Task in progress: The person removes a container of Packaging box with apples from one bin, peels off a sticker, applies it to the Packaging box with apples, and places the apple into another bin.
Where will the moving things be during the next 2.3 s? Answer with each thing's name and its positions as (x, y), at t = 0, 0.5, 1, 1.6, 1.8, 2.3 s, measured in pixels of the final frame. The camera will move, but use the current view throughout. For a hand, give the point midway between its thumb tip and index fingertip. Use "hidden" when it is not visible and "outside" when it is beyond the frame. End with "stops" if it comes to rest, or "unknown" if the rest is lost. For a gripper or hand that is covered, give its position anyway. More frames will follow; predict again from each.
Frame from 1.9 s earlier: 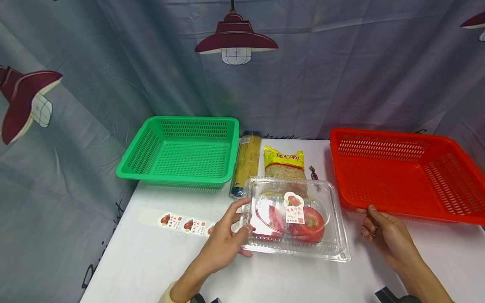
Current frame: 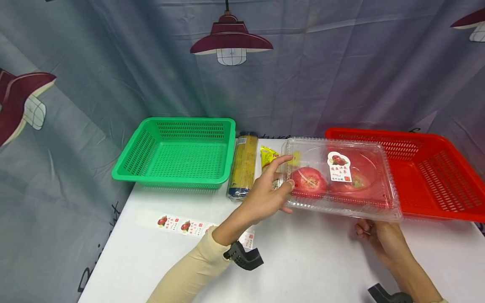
clear plastic box of red fruit: (339, 178) (362, 171) (393, 167) (402, 167) (406, 172) (405, 176)
left hand: (299, 169) (322, 161) (349, 155) (369, 155) (373, 159) (378, 166)

